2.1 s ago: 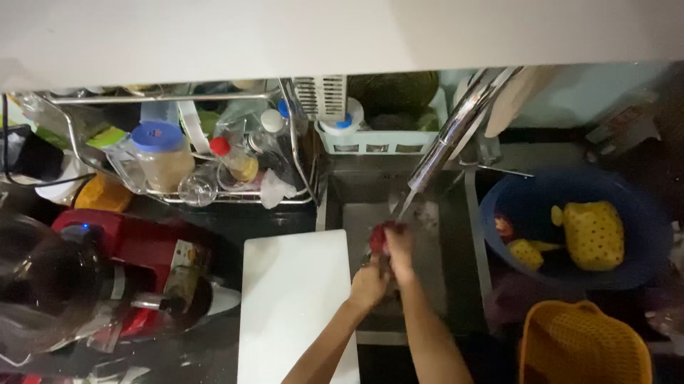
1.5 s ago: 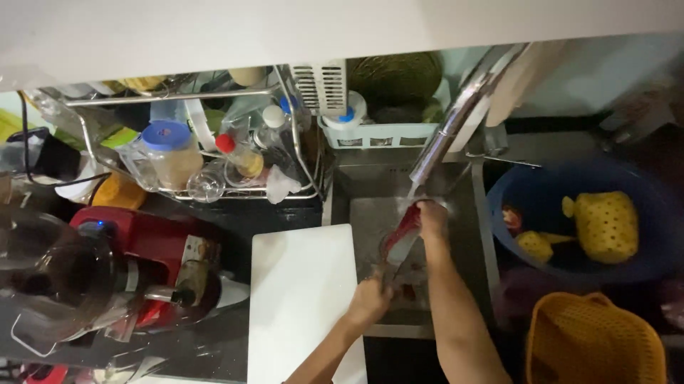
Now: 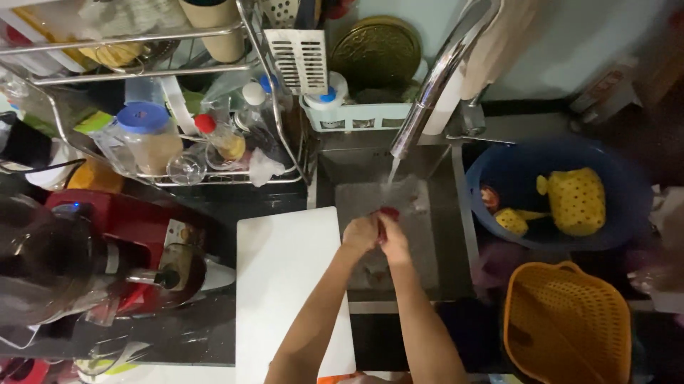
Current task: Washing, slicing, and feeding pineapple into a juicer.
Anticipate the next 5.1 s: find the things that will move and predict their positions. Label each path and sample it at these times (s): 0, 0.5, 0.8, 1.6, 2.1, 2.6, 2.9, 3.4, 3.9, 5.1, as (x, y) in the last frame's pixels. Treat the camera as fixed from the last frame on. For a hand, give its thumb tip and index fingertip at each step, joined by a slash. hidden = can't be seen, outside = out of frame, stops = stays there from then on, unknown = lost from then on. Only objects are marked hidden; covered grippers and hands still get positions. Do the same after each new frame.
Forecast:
steel kitchen knife: (393, 200) (396, 186) hidden hidden hidden hidden hidden (377, 214) (379, 215) (431, 161)
red scrubbing cloth: (387, 217) (386, 196) (409, 187) (381, 188) (379, 192) (386, 197) (419, 186) (395, 138) (373, 136) (383, 136)
left hand: (376, 226)/(373, 219) (384, 196)/(378, 201) (398, 194)/(384, 195) (364, 216)/(358, 202) (358, 216)/(357, 210) (397, 219)/(383, 215) (391, 213)/(386, 214) (382, 242)/(380, 235) (383, 233)/(373, 235) (432, 172)/(432, 168)
right hand: (382, 212)/(381, 216) (383, 194)/(379, 192) (396, 184)/(389, 186) (372, 183)/(372, 184) (380, 175)/(385, 175) (379, 177)/(384, 176) (410, 183)/(419, 180) (386, 145)/(400, 113) (372, 138)/(373, 114) (366, 192)/(360, 199)

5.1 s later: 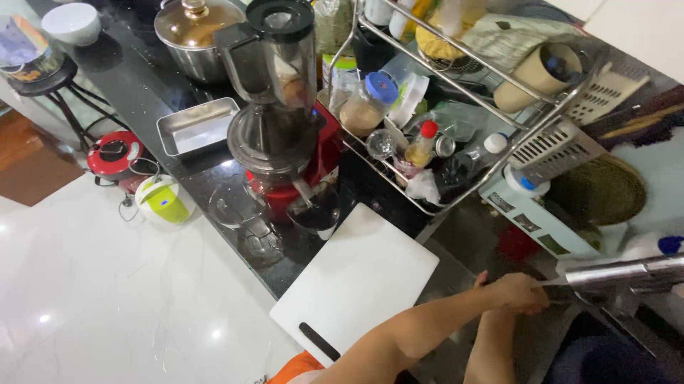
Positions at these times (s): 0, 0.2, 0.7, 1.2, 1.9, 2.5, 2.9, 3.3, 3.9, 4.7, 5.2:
steel kitchen knife: (547, 294) (538, 295) (471, 289) (474, 282) (501, 283) (507, 292) (424, 272) (386, 238) stops
white cutting board: (355, 286) (355, 286) (355, 286) (355, 286) (355, 286) (362, 280) (372, 268) stops
left hand: (539, 303)/(539, 300) (517, 287)/(517, 286) (451, 289)/(458, 287) (439, 297)/(446, 296) (415, 298)/(426, 294) (380, 282)/(381, 253) (388, 268)/(391, 239) (383, 270)/(387, 248) (388, 272)/(391, 250) (385, 274)/(390, 255) (380, 272)/(384, 251)
right hand: (472, 268)/(462, 268) (478, 264)/(468, 266) (495, 278)/(489, 273) (499, 267)/(490, 268) (514, 308)/(512, 284) (512, 324)/(522, 305) (439, 320)/(446, 297) (420, 280)/(419, 268) (583, 305)/(581, 304) outside/(612, 383) (588, 383)/outside

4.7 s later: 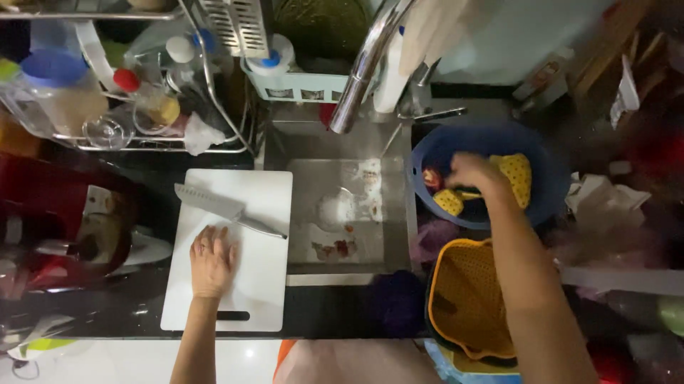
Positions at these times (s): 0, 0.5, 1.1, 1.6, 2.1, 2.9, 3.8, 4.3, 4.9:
steel kitchen knife: (228, 211) (228, 211) (221, 205) (234, 246) (242, 269) (235, 264) (262, 256) (258, 255) (244, 253)
peeled pineapple chunk: (448, 202) (439, 184) (198, 271) (199, 270) (199, 270) (199, 271) (223, 272) (219, 263) (230, 267)
left hand: (234, 248)/(223, 230) (228, 251)/(213, 233) (213, 287)/(188, 256) (180, 287)/(163, 268) (196, 222)/(179, 193) (191, 306)/(185, 276) (220, 313)/(204, 279) (214, 281)/(198, 249) (235, 284)/(208, 259)
right hand: (444, 183)/(454, 171) (429, 192)/(450, 178) (216, 235)/(230, 229) (236, 285)/(240, 268) (236, 296)/(243, 287) (236, 298)/(244, 291) (258, 289)/(268, 278) (255, 289)/(263, 277) (237, 294)/(242, 279)

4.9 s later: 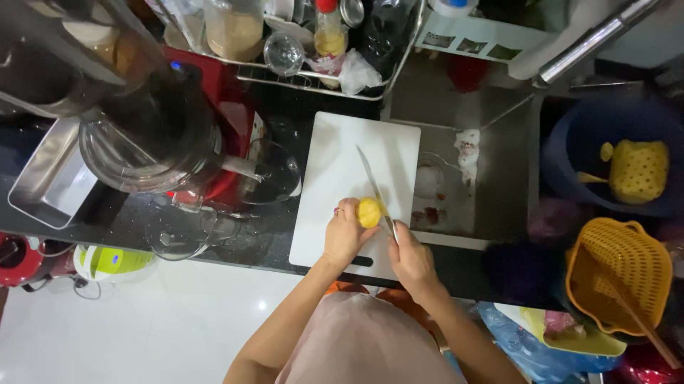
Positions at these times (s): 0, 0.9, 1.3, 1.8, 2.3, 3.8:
steel kitchen knife: (379, 201) (369, 210) (363, 198) (381, 228) (439, 235) (366, 173)
peeled pineapple chunk: (369, 212) (367, 207) (368, 212) (369, 217) (353, 208) outside
left hand: (377, 229)/(357, 201) (363, 223)/(353, 201) (389, 219)/(380, 208) (371, 229)/(372, 209) (358, 212)/(354, 194) outside
right hand: (390, 237)/(395, 223) (384, 246)/(389, 238) (385, 248)/(389, 236) (389, 247)/(394, 236) (451, 260)/(455, 248) (386, 175)/(379, 159)

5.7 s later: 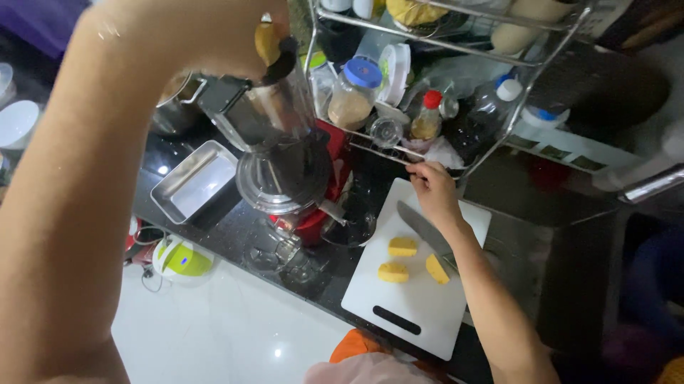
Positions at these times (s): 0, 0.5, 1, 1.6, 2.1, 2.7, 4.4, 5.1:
steel kitchen knife: (430, 235) (431, 232) (446, 239) (445, 299) (441, 315) (432, 302) (429, 288) (452, 252)
peeled pineapple chunk: (267, 43) hidden hidden (430, 297) (431, 302) (426, 291) (289, 128) (289, 128)
pineapple wedge: (403, 246) (403, 246) (403, 246) (403, 246) (403, 246) (403, 246) (403, 246) (383, 226)
right hand: (413, 175)/(409, 167) (450, 271)/(448, 244) (467, 275)/(465, 247) (463, 343)/(466, 328) (460, 367)/(465, 350) (448, 346)/(454, 336) (446, 333)/(453, 326) (464, 289)/(468, 276)

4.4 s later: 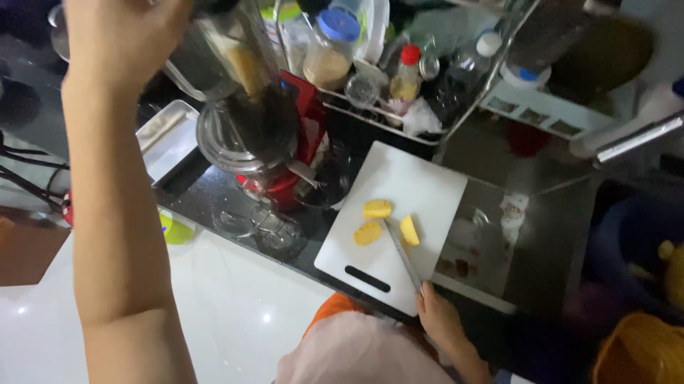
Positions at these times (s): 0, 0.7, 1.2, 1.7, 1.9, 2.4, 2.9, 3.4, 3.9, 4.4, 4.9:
steel kitchen knife: (404, 256) (428, 221) (381, 187) (429, 205) stops
chrome faucet lever: hidden hidden hidden hidden hidden hidden (650, 178) (650, 178) (672, 180) (665, 186) (665, 186)
pineapple wedge: (377, 209) (351, 187) (311, 154) (259, 84) (232, 48) hidden hidden hidden hidden hidden hidden
small pineapple scrap: (665, 251) (665, 251) (665, 251) (665, 251) (665, 251) (665, 251) (665, 251) outside outside (522, 191) hidden
right hand: (417, 297)/(425, 292) (436, 255)/(441, 243) (370, 160)/(370, 152) (314, 85)/(310, 89) (314, 79)/(311, 87) (311, 97)/(306, 92) (619, 244)/(620, 241) (636, 250)/(643, 243) outside (523, 185)/(525, 183) (519, 172)/(516, 168)

